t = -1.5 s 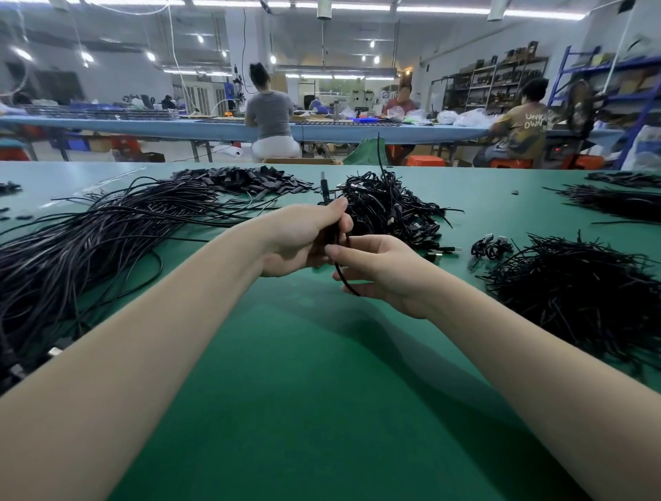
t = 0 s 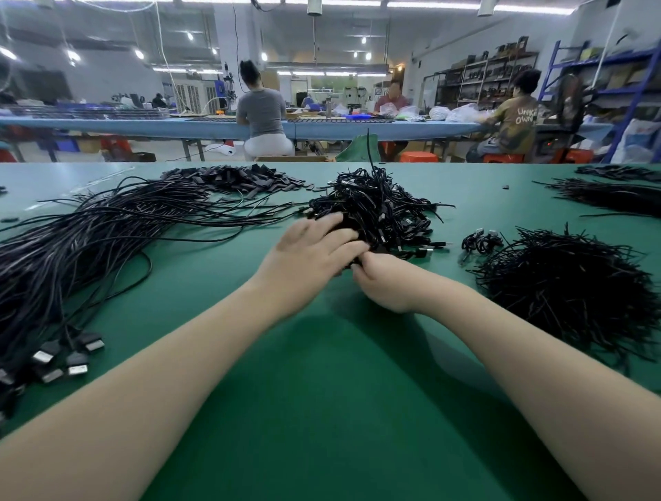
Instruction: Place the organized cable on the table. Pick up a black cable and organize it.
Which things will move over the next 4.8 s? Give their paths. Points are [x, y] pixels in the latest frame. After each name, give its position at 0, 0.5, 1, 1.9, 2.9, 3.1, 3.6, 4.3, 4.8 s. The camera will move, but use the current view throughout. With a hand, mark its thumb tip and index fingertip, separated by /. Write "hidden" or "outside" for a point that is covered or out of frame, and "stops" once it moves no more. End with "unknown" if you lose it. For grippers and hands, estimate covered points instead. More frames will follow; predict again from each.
black USB cable: [353, 258] [337, 254] [345, 238] [337, 238] [338, 227] [339, 234] hidden hidden [385, 252]
left hand: [332, 256]/[361, 236] [326, 258]/[320, 263] [341, 253]/[322, 273] [334, 248]/[319, 271] [336, 242]/[320, 259] [342, 248]/[322, 265] [315, 263]/[333, 262] [339, 267]/[338, 262] [382, 260]/[361, 263]
right hand: [352, 261]/[360, 276] [377, 262]/[386, 216] [503, 251]/[502, 257] [509, 250]/[494, 250] [365, 232]/[366, 231] [367, 231]/[368, 229] [347, 251]/[344, 247] [346, 259]/[342, 258] [375, 252]/[388, 235]

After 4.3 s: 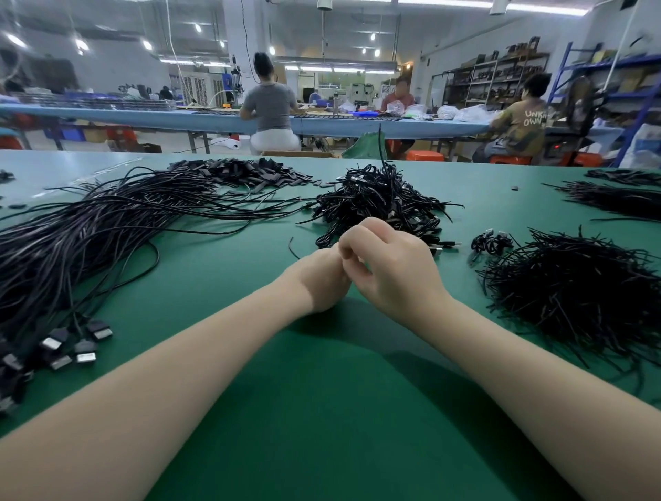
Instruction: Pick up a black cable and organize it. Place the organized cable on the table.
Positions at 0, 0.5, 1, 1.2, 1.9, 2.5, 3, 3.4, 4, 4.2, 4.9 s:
black USB cable: hidden [396, 249] [340, 228] [344, 227] [350, 227] [355, 225] [358, 226] [343, 256] [349, 242] stops
black twist tie: hidden hidden [353, 244] [355, 241] [357, 237] [356, 236] [357, 238] [355, 244] [359, 229] [356, 235] [358, 240]
left hand: [347, 263]/[346, 258] [393, 257]/[371, 259] [347, 231]/[355, 237] [352, 233]/[360, 238] [347, 227]/[363, 233] [350, 230]/[368, 234] [351, 229]/[367, 235] [356, 241]/[346, 263] [359, 224]/[359, 225] [355, 228]/[353, 236] [354, 244]/[361, 233]
right hand: [356, 254]/[352, 253] [385, 248]/[400, 231] [352, 240]/[348, 243] [354, 243]/[346, 248] [355, 240]/[354, 246] [352, 238]/[355, 244] [360, 240]/[359, 245] [372, 245]/[374, 252] [361, 233]/[357, 235] [365, 238]/[360, 241] [361, 240]/[359, 244]

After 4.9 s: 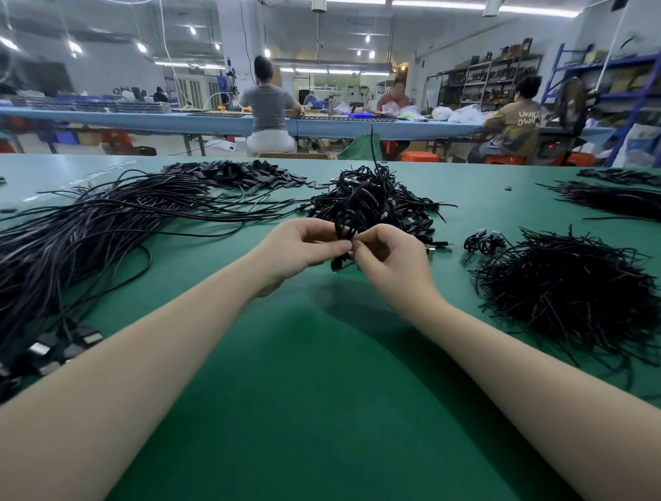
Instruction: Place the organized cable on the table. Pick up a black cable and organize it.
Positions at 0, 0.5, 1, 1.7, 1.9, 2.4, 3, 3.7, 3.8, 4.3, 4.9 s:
black USB cable: [344, 240] [344, 230] [346, 250] [353, 253] [358, 256] [357, 255] [402, 123] hidden hidden hidden hidden
bundled black cable: [376, 167] [376, 167] [376, 167] [376, 167] [376, 167] [376, 167] [376, 167] [387, 170] [395, 169] hidden hidden
left hand: [348, 246]/[354, 235] [346, 226]/[364, 222] [353, 224]/[350, 240] [351, 234]/[355, 237] [353, 235]/[355, 243] [321, 232]/[335, 228] [318, 256]/[334, 258] [316, 259]/[335, 263] [316, 259]/[335, 262] [318, 258]/[336, 263] [291, 231]/[293, 221]
right hand: [355, 242]/[352, 246] [364, 241]/[361, 238] [359, 239]/[355, 238] [366, 236]/[361, 236] [372, 241]/[366, 240] [362, 240]/[365, 239] [422, 118]/[430, 112] [378, 143]/[380, 149] [393, 129]/[396, 135] [381, 149]/[378, 138] [332, 263]/[338, 237]

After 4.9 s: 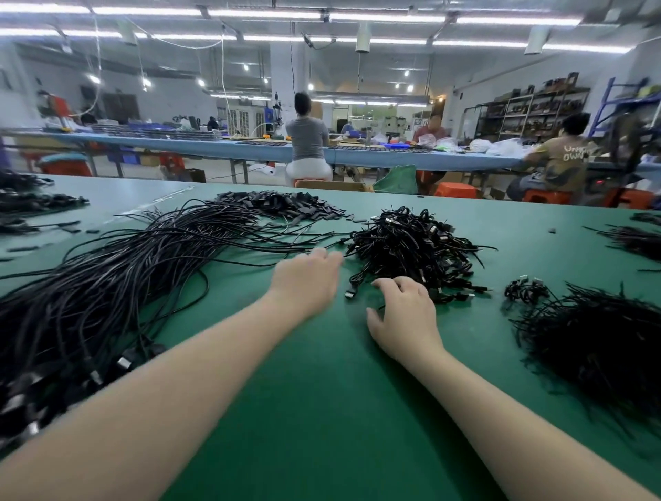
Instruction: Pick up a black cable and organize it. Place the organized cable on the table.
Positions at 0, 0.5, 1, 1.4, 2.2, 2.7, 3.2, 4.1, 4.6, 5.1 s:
black USB cable: hidden hidden hidden hidden hidden [275, 146] [410, 257] [340, 260] [347, 254] [334, 286]
left hand: [335, 269]/[336, 259] [153, 312]/[117, 273] [139, 347]/[177, 318] [153, 267]/[167, 259] [136, 277]/[127, 284] [267, 151]/[290, 149] [397, 273]/[391, 277] [333, 199]/[330, 213] [360, 239]/[373, 269] [373, 264]/[377, 307]
right hand: [371, 302]/[377, 277] [371, 304]/[372, 289] [369, 303]/[369, 292] [368, 303]/[367, 293] [367, 303]/[366, 295] [370, 287]/[380, 253] [422, 245]/[434, 266] [357, 300]/[348, 328] [373, 254]/[362, 269] [378, 248]/[401, 278]

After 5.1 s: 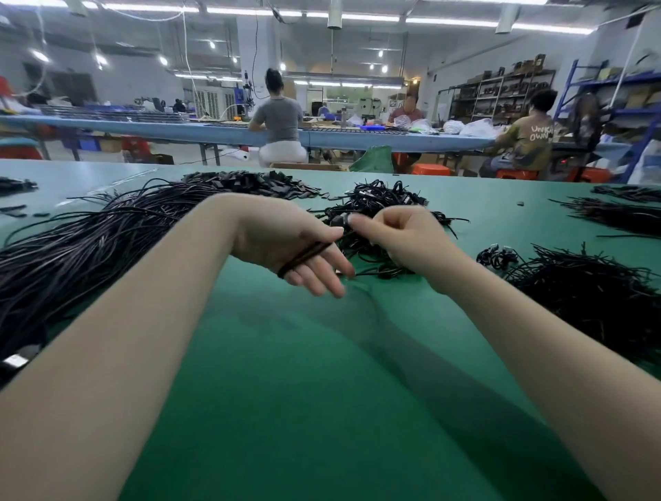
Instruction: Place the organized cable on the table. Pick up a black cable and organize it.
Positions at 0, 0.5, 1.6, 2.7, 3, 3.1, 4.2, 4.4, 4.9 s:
black USB cable: [307, 255] [308, 234] [342, 237] [347, 250] [356, 243] [357, 243] [366, 275] [363, 268] [361, 249]
left hand: [346, 231]/[351, 274] [339, 192]/[337, 228] [353, 199]/[356, 227] [358, 209]/[365, 236] [360, 210]/[367, 235] [359, 211]/[368, 235] [363, 278]/[353, 280] [365, 265]/[354, 277] [353, 258]/[339, 277]
right hand: [351, 214]/[375, 245] [353, 234]/[373, 261] [353, 240]/[346, 246] [343, 238]/[336, 259] [341, 242]/[345, 257] [339, 245]/[342, 255] [377, 272]/[375, 270] [375, 255]/[374, 255] [529, 239]/[561, 244]

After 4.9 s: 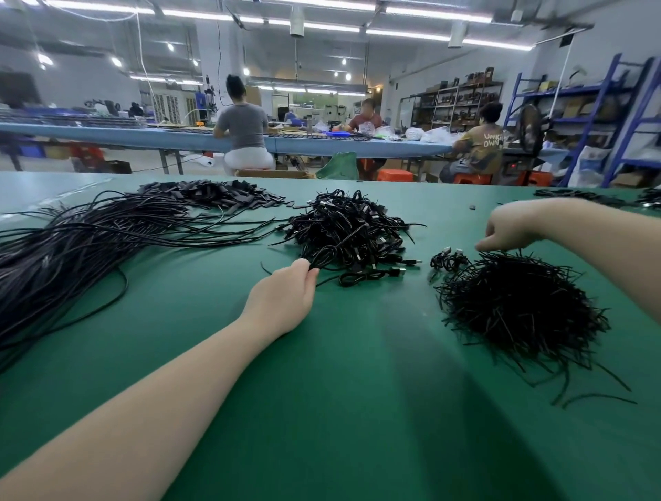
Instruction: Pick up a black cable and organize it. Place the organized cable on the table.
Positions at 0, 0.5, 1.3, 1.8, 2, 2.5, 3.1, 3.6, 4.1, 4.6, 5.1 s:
black USB cable: [320, 258] [316, 252] [317, 251] [312, 260] [322, 258] [351, 252] [325, 246] [325, 248] [319, 248] [327, 245] [312, 255]
black twist tie: hidden hidden [334, 237] [308, 250] [312, 251] [320, 255] [330, 258] [345, 245] [328, 249] [331, 248] [318, 248]
left hand: [313, 267]/[300, 286] [311, 260]/[300, 282] [318, 261]/[304, 275] [317, 263]/[306, 269] [314, 284]/[308, 278] [348, 261]/[343, 277] [323, 255]/[328, 257] [320, 256]/[321, 260] [317, 240]/[314, 263] [316, 245]/[336, 234] [316, 236]/[309, 237]
right hand: [472, 243]/[500, 246] [468, 242]/[474, 241] [319, 253]/[319, 249] [310, 250]/[309, 250] [319, 259]/[324, 260] [355, 255]/[349, 263] [328, 258]/[329, 267] [325, 266]/[325, 275] [331, 256]/[334, 258] [327, 249]/[328, 254] [326, 251]/[326, 256]

